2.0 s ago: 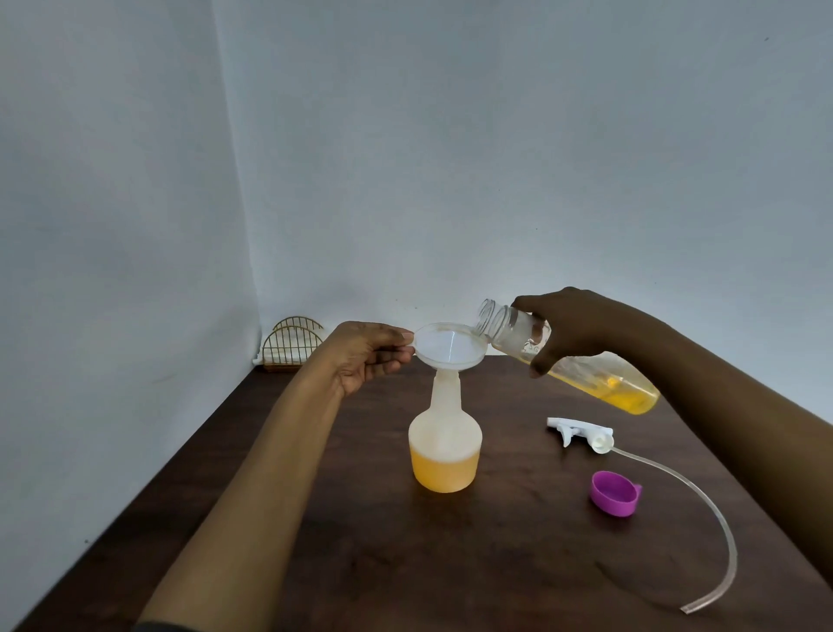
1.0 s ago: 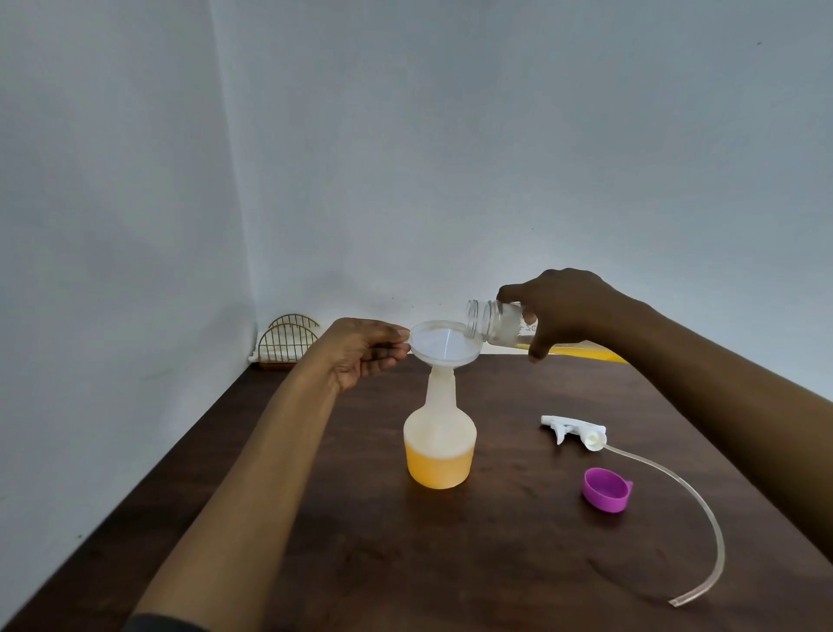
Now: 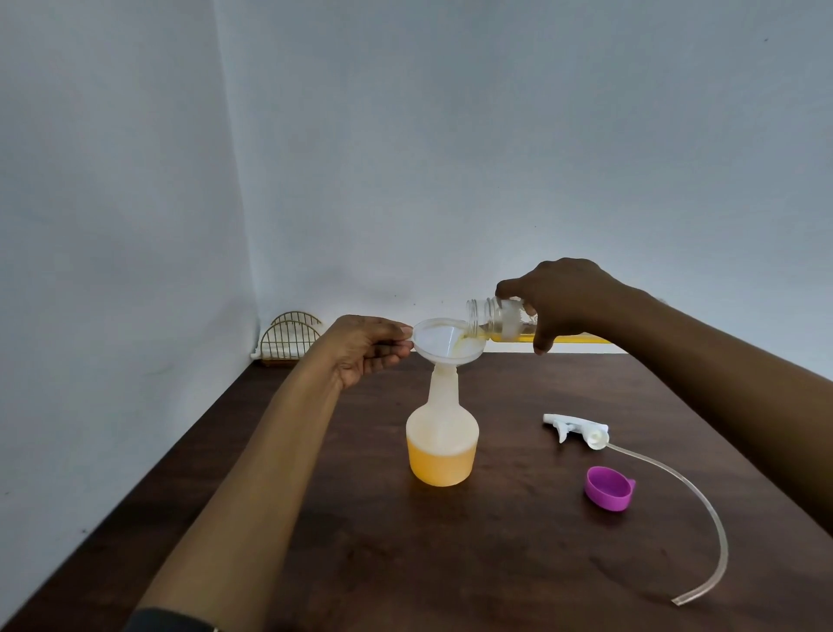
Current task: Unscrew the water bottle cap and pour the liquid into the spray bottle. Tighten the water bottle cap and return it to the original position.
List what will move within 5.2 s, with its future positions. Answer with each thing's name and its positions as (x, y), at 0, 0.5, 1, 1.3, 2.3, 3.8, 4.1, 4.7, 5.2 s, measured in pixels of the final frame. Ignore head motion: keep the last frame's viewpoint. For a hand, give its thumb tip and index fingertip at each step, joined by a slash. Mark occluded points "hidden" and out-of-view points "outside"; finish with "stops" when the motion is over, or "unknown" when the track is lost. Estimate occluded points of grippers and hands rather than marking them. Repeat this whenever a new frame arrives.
clear water bottle: (553, 324) (555, 328) (554, 371) (550, 393) (543, 430) (459, 461) stops
purple bottle cap: (609, 489) (609, 489) (609, 489) (609, 489) (609, 489) (609, 489) (598, 491) (496, 323) (469, 379)
white plastic funnel: (448, 343) (450, 342) (459, 350) (478, 356) (499, 398) stops
left hand: (406, 334)/(409, 333) (405, 335)/(408, 333) (403, 333)/(405, 335) (410, 332)/(407, 336) (402, 312)/(401, 337) (487, 515)/(474, 454) stops
right hand: (533, 346)/(498, 294) (531, 351)/(500, 296) (514, 380)/(518, 336) (513, 399)/(522, 356) (505, 425)/(519, 369) (625, 509)/(578, 448) (610, 515)/(576, 478) (509, 303)/(493, 297) (472, 396)/(446, 347)

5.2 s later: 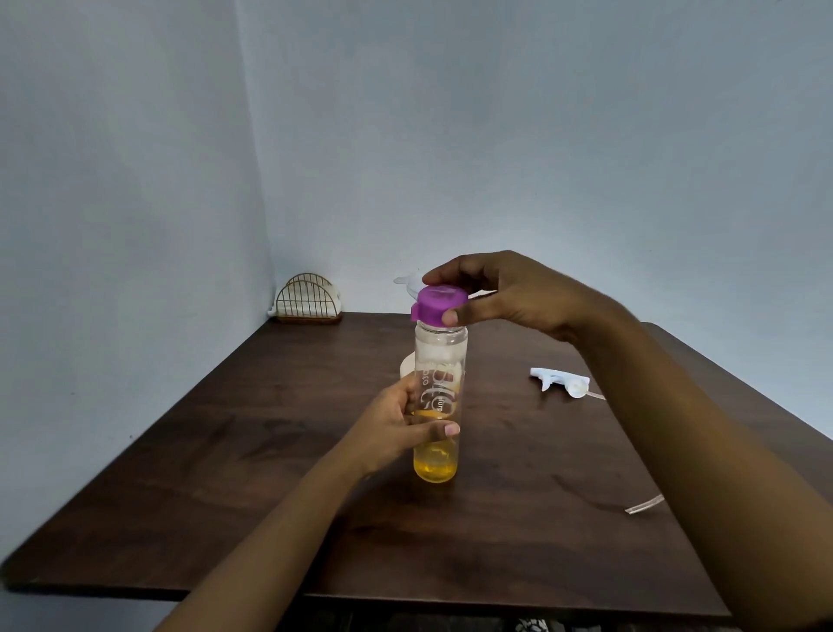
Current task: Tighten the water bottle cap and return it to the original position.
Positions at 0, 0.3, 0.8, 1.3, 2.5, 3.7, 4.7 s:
clear water bottle: (439, 390) (438, 390) (438, 391) (437, 392) (437, 391) (436, 392) (397, 383)
purple bottle cap: (440, 306) (440, 308) (441, 308) (439, 311) (434, 302) (436, 306) (393, 305)
left hand: (458, 429)/(451, 381) (457, 430)/(451, 383) (454, 434)/(448, 387) (453, 433)/(447, 386) (460, 432)/(447, 385) (456, 433)/(444, 386) (315, 394)/(303, 365)
right hand: (443, 321)/(424, 282) (447, 317)/(421, 294) (420, 242)/(469, 266) (415, 227)/(486, 286) (391, 303)/(458, 305) (403, 306)/(424, 292) (379, 429)/(400, 388)

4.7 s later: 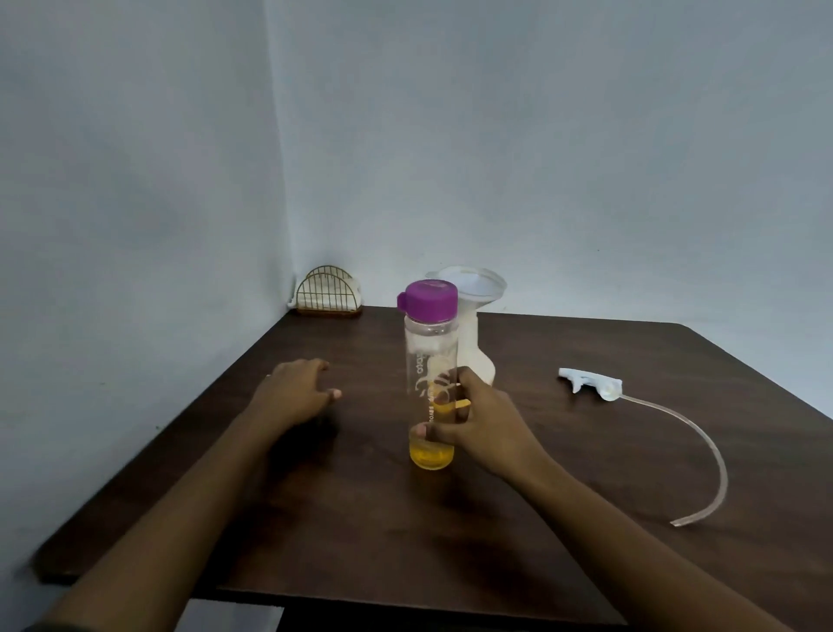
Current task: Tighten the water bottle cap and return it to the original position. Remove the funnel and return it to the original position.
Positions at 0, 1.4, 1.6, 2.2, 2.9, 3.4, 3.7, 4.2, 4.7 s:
clear water bottle: (432, 382) (374, 271) stops
purple bottle cap: (429, 301) (374, 226) stops
left hand: (342, 390)/(329, 360) (330, 379)/(309, 358) (330, 379)/(309, 357) (329, 380)/(308, 359) (331, 385)/(309, 366) (468, 351)/(444, 312) (483, 351)/(464, 332) stops
right hand: (413, 429)/(434, 388) (364, 291)/(386, 279) (364, 291)/(386, 280) (366, 288)/(389, 280) (310, 249)/(318, 227) (446, 253)/(418, 255) (444, 274)/(420, 279) (462, 263)/(456, 264) (494, 275)/(473, 269)

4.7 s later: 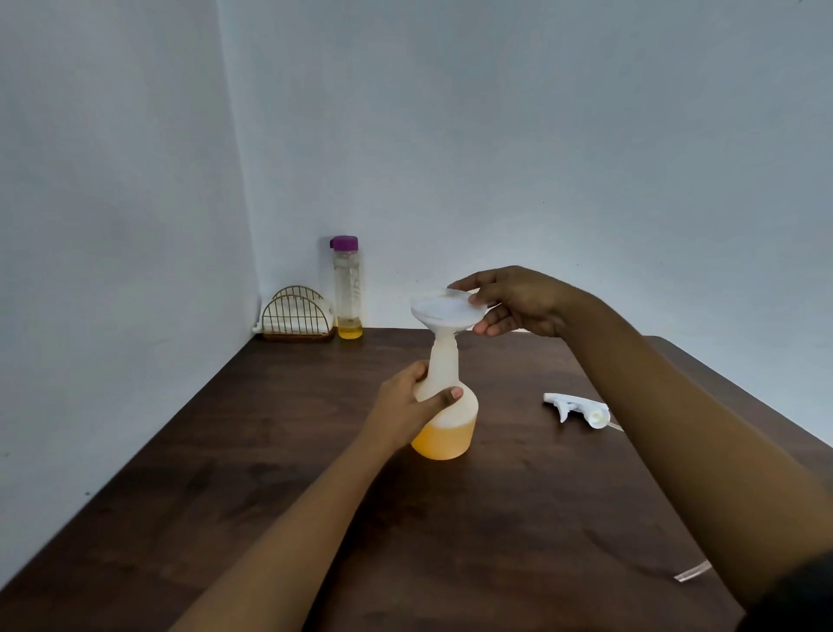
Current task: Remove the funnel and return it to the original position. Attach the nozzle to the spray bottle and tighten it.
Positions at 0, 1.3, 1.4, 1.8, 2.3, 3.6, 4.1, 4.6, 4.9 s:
white plastic funnel: (448, 313) (460, 289) (459, 284) (457, 297) (457, 267) (386, 333) (381, 330) (382, 327) (399, 330)
left hand: (458, 385)/(439, 361) (459, 384)/(436, 360) (458, 385)/(436, 360) (459, 384)/(438, 359) (408, 361)/(405, 359) (390, 399)/(366, 379) stops
right hand: (474, 303)/(452, 295) (490, 281)/(470, 275) (490, 280)/(470, 273) (485, 288)/(464, 282) (481, 276)/(472, 277) (420, 345)/(407, 334) (382, 338)/(393, 323) (382, 334)/(396, 321) (409, 325)/(425, 307)

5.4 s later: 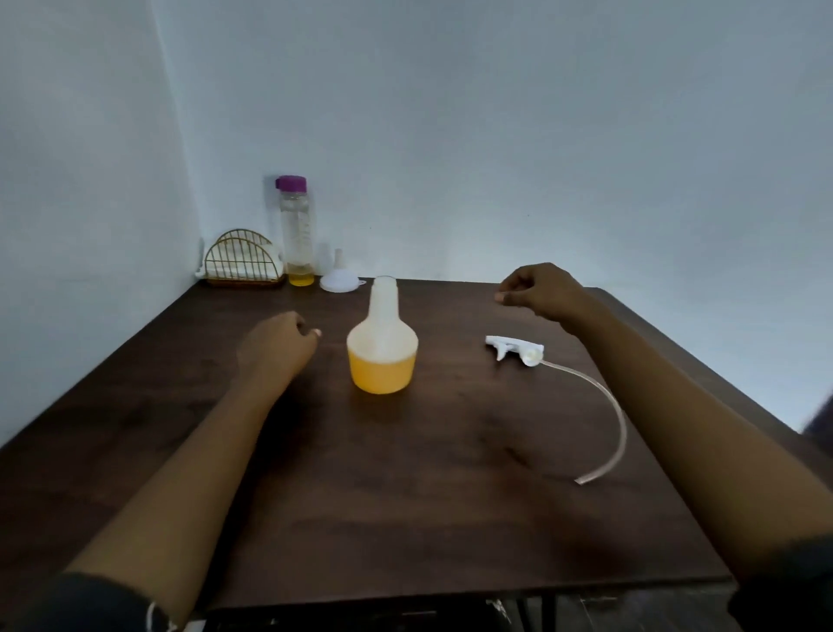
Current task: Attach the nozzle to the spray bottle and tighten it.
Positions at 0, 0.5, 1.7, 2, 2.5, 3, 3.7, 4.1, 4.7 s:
white spray nozzle with tube: (518, 349) (518, 349) (512, 243) (509, 208) (531, 222) (471, 171) (387, 226) (377, 246) (384, 249)
left hand: (318, 329)/(300, 322) (615, 486)/(580, 459) (420, 292)/(426, 288) (373, 234)/(378, 233) (384, 268)/(382, 268) (400, 323)/(388, 304) stops
right hand: (495, 297)/(499, 295) (541, 338)/(557, 353) (517, 228)/(501, 243) (512, 192)/(505, 203) (524, 205)/(523, 218) (447, 180)/(470, 194) (381, 257)/(389, 252) (376, 273)/(370, 266) (377, 278)/(373, 272)

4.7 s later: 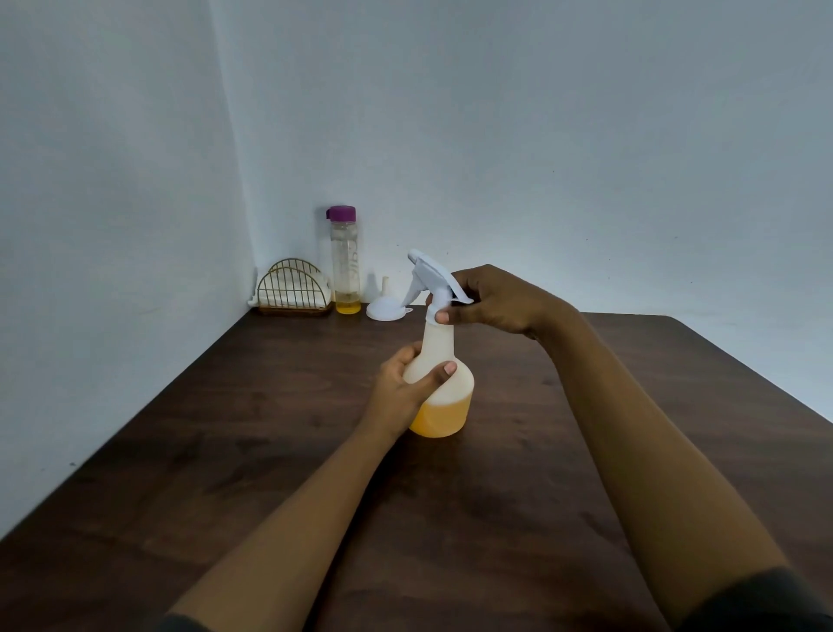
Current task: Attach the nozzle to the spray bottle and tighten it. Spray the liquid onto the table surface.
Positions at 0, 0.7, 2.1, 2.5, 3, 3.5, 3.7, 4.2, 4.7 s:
white spray nozzle with tube: (437, 280) (443, 276) (441, 283) (439, 284) (444, 283) (446, 282) (450, 283) (451, 291) (455, 293)
translucent spray bottle: (440, 387) (440, 389) (441, 390) (442, 388) (443, 388) (440, 387) (440, 387) (446, 399) (451, 400)
left hand: (452, 361)/(438, 343) (452, 360)/(439, 341) (454, 360)/(443, 346) (453, 356)/(434, 344) (453, 355)/(432, 343) (461, 384)/(431, 347) (458, 378)/(431, 346) (461, 413)/(451, 365) (472, 411)/(446, 359)
right hand: (433, 314)/(429, 308) (444, 314)/(433, 293) (437, 331)/(439, 311) (433, 322)/(430, 307) (427, 322)/(436, 309) (428, 320)/(427, 310) (420, 316)/(429, 312) (450, 324)/(430, 317) (445, 324)/(438, 322)

